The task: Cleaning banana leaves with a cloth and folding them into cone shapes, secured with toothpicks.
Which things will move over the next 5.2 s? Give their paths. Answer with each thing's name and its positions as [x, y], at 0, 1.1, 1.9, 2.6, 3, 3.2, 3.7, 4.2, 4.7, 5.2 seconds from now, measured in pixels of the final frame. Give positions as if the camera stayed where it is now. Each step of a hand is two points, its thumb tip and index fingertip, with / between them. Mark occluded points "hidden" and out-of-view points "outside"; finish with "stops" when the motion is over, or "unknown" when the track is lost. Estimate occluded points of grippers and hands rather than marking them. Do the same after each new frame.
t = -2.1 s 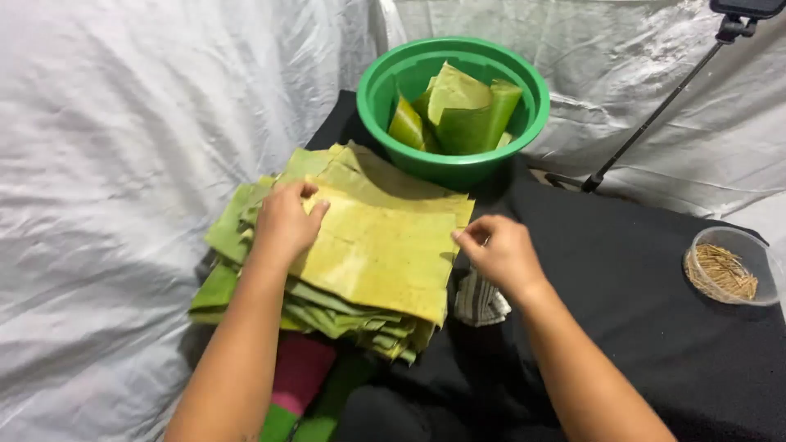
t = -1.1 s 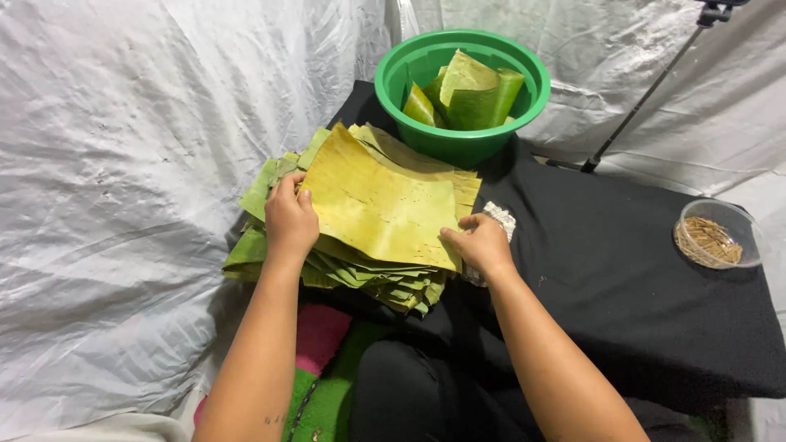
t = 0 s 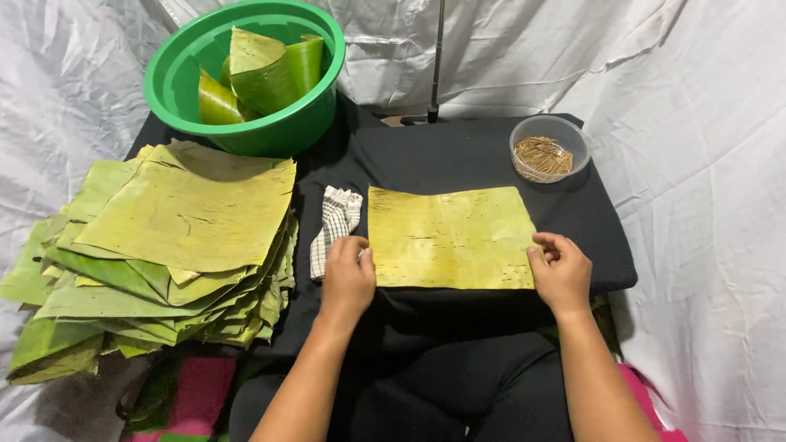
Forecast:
yellow-green banana leaf sheet: [451, 239] [472, 235] [453, 239] [461, 237] [453, 237] [451, 237] [464, 235] [452, 240] [461, 240] [451, 238]
white checkered cloth: [335, 226] [428, 239] [521, 210] [419, 233] [530, 234] [518, 229] [436, 208] [512, 208] [451, 246] [524, 228]
left hand: [369, 252]/[369, 246] [396, 243]/[394, 223] [385, 242]/[385, 225] [381, 242]/[381, 227] stops
right hand: [533, 253]/[536, 241] [420, 236]/[428, 209] [504, 219]/[500, 198] [418, 246]/[399, 223] [526, 242]/[511, 216] [528, 223]/[516, 200] [417, 217]/[407, 201] [509, 211]/[498, 189] [443, 252]/[421, 232] [533, 225]/[516, 208]

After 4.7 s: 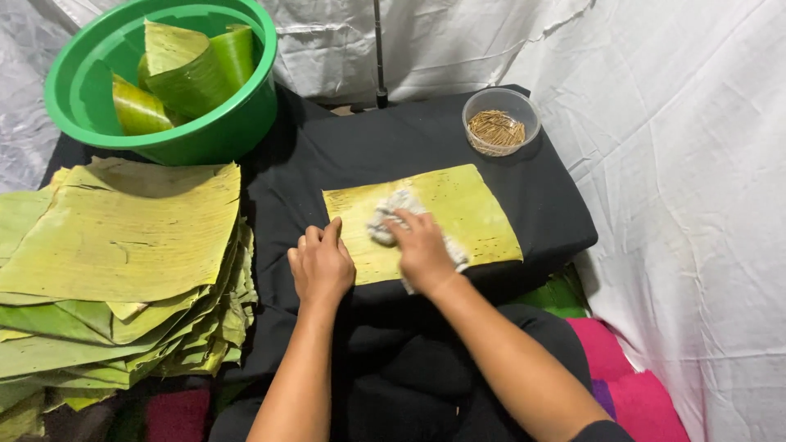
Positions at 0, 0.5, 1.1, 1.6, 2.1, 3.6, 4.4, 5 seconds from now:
white checkered cloth: [411, 233] [486, 205] [427, 196] [429, 206] [437, 231] [467, 217] [457, 212] [422, 203]
left hand: [338, 241]/[340, 224] [337, 239]/[340, 224] [335, 237]/[339, 222] [337, 238]/[340, 222] [336, 240]/[340, 222] [346, 237]/[347, 224] [507, 221]/[496, 193] [425, 213]/[431, 190]
right hand: [406, 240]/[381, 222] [492, 200]/[473, 185] [408, 194]/[400, 184] [437, 195]/[413, 186] [431, 227]/[408, 213] [470, 206]/[459, 189] [498, 219]/[492, 215] [504, 219]/[494, 209]

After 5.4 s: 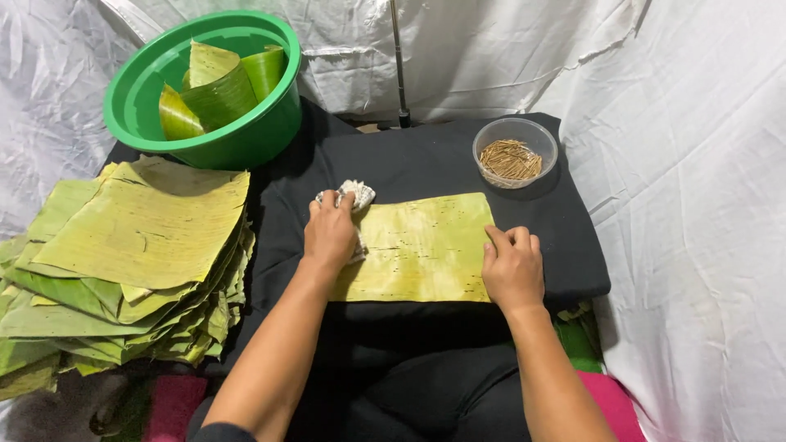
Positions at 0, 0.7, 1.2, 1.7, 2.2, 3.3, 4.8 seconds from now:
white checkered cloth: [348, 215] [413, 227] [322, 199] [440, 235] [333, 218] [315, 244] [448, 231]
left hand: [347, 223]/[351, 197] [423, 237]/[423, 218] [325, 213]/[321, 181] [447, 244]/[450, 222] [331, 212]/[330, 197] [311, 242]/[319, 231] [447, 234]/[461, 215]

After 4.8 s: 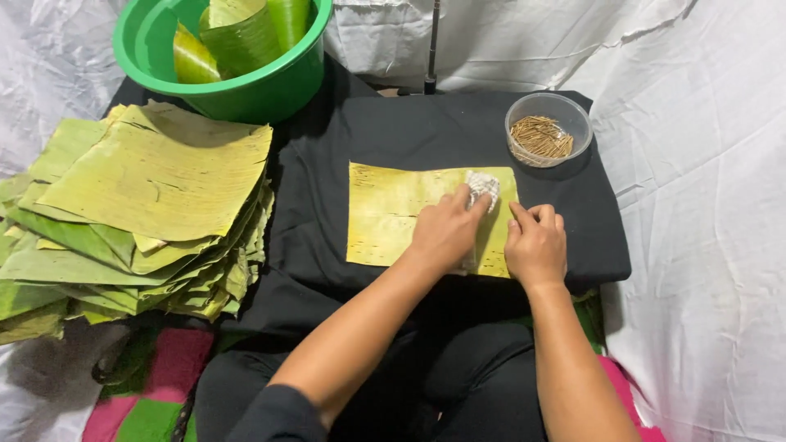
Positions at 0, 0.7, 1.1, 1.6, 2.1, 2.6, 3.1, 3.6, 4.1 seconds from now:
yellow-green banana leaf sheet: [431, 220] [430, 224] [435, 227] [446, 228] [474, 221] [444, 229] [439, 216] stops
white checkered cloth: [476, 209] [331, 192] [324, 197] [324, 197] [324, 197] [324, 197] [324, 197] [333, 193] [476, 203]
left hand: [472, 212]/[487, 194] [336, 190]/[336, 175] [347, 272]/[369, 251] [365, 271]/[372, 252] [362, 167]/[359, 168] [369, 191]/[374, 187] [375, 196]/[373, 183] [331, 202]/[329, 179] [461, 214]/[478, 176]
right hand: [512, 224]/[512, 207] [510, 226]/[509, 209] [525, 289]/[508, 242] [537, 252]/[531, 251] [600, 147]/[605, 137] [516, 207]/[547, 174] [507, 210]/[507, 197] [489, 215]/[501, 197] [496, 219]/[501, 194]

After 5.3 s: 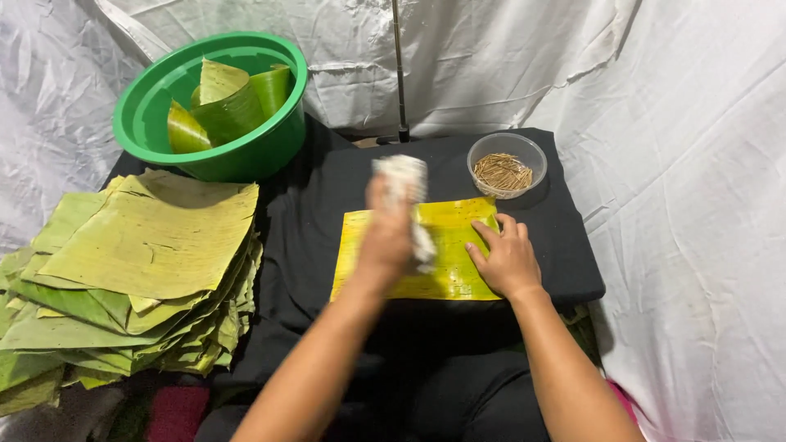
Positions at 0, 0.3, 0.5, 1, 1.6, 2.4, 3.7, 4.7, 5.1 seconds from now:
white checkered cloth: [404, 209] [459, 243] [423, 236] [347, 249] [416, 267] [453, 266] [378, 233] [388, 232] [345, 248]
left hand: [410, 214]/[412, 181] [467, 246]/[459, 225] [423, 235]/[422, 221] [353, 248]/[346, 226] [419, 265]/[418, 241] [457, 270]/[458, 242] [380, 229]/[380, 211] [389, 223]/[388, 207] [346, 236]/[331, 213]
right hand: [471, 246]/[476, 225] [474, 246]/[479, 225] [472, 245]/[479, 224] [470, 243]/[476, 225] [470, 245]/[477, 224] [477, 246]/[478, 224] [469, 245]/[475, 224] [468, 243]/[475, 221] [478, 242]/[490, 214]

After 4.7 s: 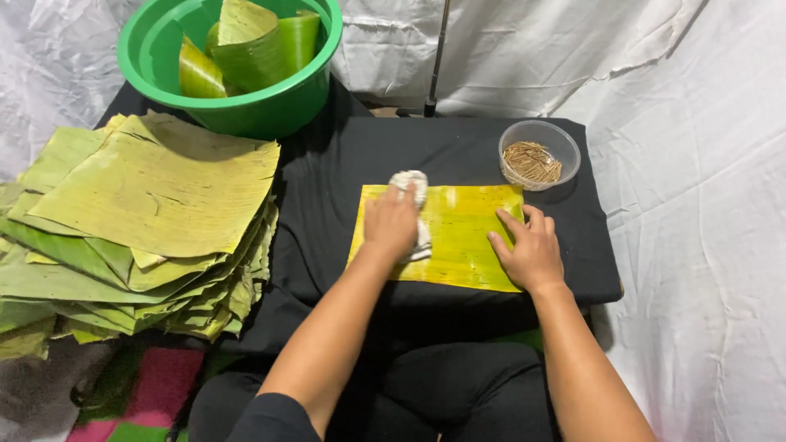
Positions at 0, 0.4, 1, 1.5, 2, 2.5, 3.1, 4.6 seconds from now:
white checkered cloth: [411, 214] [369, 225] [412, 239] [508, 249] [388, 251] [509, 246] [387, 223] [520, 249]
left hand: [413, 205]/[411, 188] [369, 214]/[355, 188] [368, 259]/[367, 230] [369, 262]/[367, 232] [372, 269]/[368, 241] [375, 267]/[375, 236] stops
right hand: [492, 234]/[500, 212] [501, 234]/[517, 206] [378, 259]/[382, 222] [504, 254]/[501, 238] [368, 252]/[367, 235] [496, 234]/[497, 221] [373, 224]/[369, 211] [516, 249]/[505, 230]

